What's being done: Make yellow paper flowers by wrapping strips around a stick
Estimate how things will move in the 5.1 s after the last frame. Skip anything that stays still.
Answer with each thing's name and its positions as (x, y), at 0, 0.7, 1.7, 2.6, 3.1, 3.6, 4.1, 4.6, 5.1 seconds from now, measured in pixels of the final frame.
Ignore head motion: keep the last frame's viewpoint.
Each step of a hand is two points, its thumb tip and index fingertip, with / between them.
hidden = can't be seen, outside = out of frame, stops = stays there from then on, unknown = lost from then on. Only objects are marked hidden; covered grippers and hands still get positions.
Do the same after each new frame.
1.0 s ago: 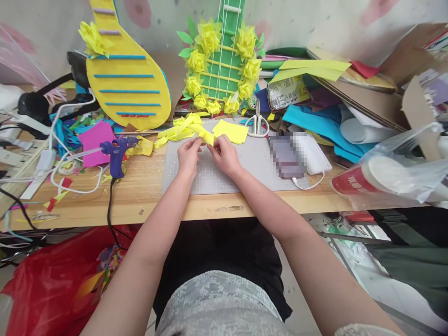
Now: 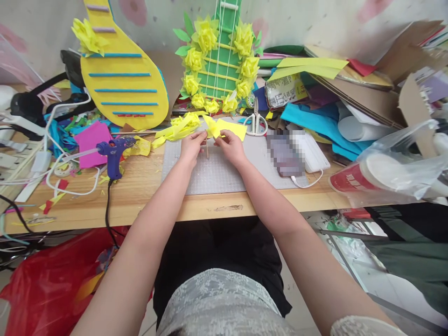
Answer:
thin wooden stick: (207, 149) (212, 151) (217, 153) hidden hidden hidden (211, 151) hidden hidden
left hand: (207, 132)/(208, 133) (213, 136)/(214, 136) (211, 135)/(211, 135) (207, 135)/(198, 135) (207, 131)/(197, 136) (204, 135)/(192, 136) (207, 135)/(193, 134) (212, 139)/(207, 132) (213, 139)/(208, 131)
right hand: (214, 137)/(214, 137) (209, 139)/(215, 134) (214, 135)/(217, 135) (208, 146)/(219, 139) (206, 144)/(219, 139) (208, 143)/(219, 137) (209, 143)/(219, 122) (209, 133)/(213, 131) (211, 132)/(216, 137)

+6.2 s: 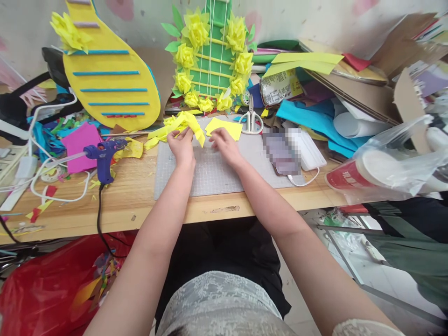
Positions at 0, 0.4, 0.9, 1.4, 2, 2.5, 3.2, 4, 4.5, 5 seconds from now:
yellow paper flower: (195, 128) (196, 128) (197, 129) (200, 131) (201, 127) (206, 130) (205, 135) (204, 127) (203, 132) (213, 136)
left hand: (190, 129)/(177, 132) (191, 129)/(179, 132) (194, 130)/(181, 135) (193, 131)/(181, 137) (199, 131)/(184, 138) (208, 137)/(195, 132) (205, 142)/(197, 137) (201, 130)/(196, 135) (198, 134)/(190, 133) (213, 140)/(205, 135)
right hand: (212, 133)/(212, 135) (205, 143)/(206, 144) (209, 139)/(207, 146) (206, 141)/(208, 147) (202, 138)/(203, 138) (208, 134)/(211, 136) (206, 133)/(210, 138) (206, 134)/(207, 140) (209, 138)/(211, 130) (213, 143)/(212, 134)

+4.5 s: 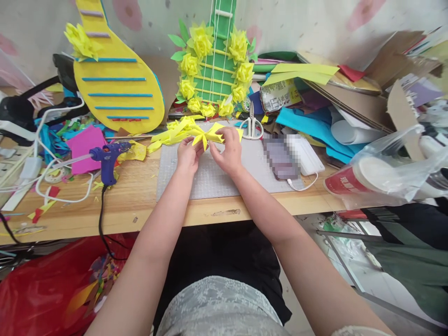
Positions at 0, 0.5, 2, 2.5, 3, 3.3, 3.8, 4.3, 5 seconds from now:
yellow paper flower: (205, 136) (215, 140) (211, 133) (211, 134) (213, 134) (216, 135) (215, 134) (212, 134) (209, 136)
left hand: (201, 137)/(193, 137) (215, 144)/(207, 139) (205, 139)/(204, 136) (210, 139)/(195, 139) (210, 141)/(197, 142) (211, 143)/(197, 141) (210, 141)/(195, 141) (205, 140)/(192, 142) (203, 137)/(193, 141)
right hand: (211, 142)/(213, 134) (215, 147)/(214, 138) (220, 131)/(223, 136) (218, 138)/(222, 135) (213, 140)/(221, 135) (214, 143)/(223, 137) (215, 143)/(224, 136) (210, 143)/(220, 136) (209, 141)/(223, 138)

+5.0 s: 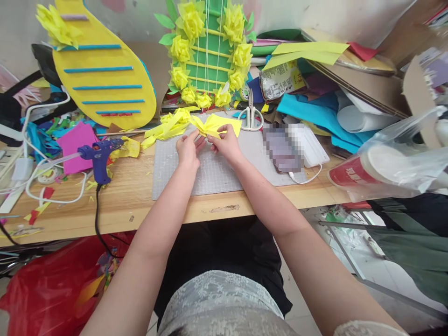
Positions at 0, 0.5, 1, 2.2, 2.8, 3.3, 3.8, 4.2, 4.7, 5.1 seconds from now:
left hand: (198, 130)/(188, 135) (197, 132)/(182, 137) (198, 132)/(186, 136) (200, 134)/(183, 137) (205, 136)/(191, 130) (207, 137)/(197, 130) (204, 139)/(194, 133) (202, 138)/(190, 134) (198, 135)/(182, 136) (198, 135)/(183, 137)

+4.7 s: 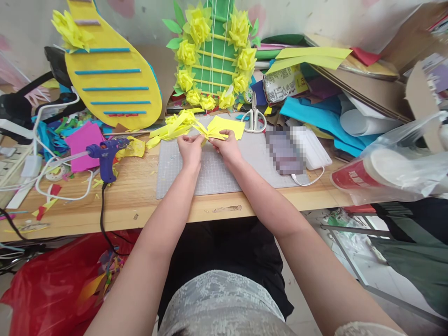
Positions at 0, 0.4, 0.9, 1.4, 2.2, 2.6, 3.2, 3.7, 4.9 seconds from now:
left hand: (201, 136)/(186, 137) (202, 137)/(187, 138) (197, 135)/(183, 136) (196, 136)/(186, 131) (205, 148)/(201, 138) (207, 144)/(205, 135) (206, 141)/(209, 132) (207, 140)/(211, 129) (207, 151)/(216, 140)
right hand: (209, 140)/(221, 133) (208, 139)/(219, 133) (206, 143)/(218, 134) (214, 141)/(219, 134) (217, 140)/(220, 140) (219, 140)/(221, 138) (213, 136)/(211, 135) (213, 135)/(212, 134) (219, 145)/(215, 138)

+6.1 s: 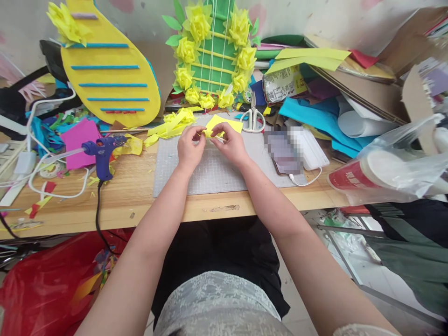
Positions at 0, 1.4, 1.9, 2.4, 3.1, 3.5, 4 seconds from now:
yellow paper flower: (209, 133) (212, 136) (209, 137) (211, 137) (208, 141) stops
thin wooden stick: (218, 137) (219, 135) (219, 135) (218, 136) (216, 138) (220, 125) (211, 136)
left hand: (202, 136)/(207, 130) (204, 143)/(207, 140) (210, 140)/(209, 136) (205, 142)/(210, 135) (206, 142)/(206, 145) (208, 140)/(206, 142) (210, 145)/(206, 143)
right hand: (209, 137)/(212, 132) (217, 138)/(213, 137) (215, 138)/(211, 136) (214, 139)/(212, 137) (213, 143)/(213, 138) (220, 127)/(219, 131) (216, 136)/(214, 136)

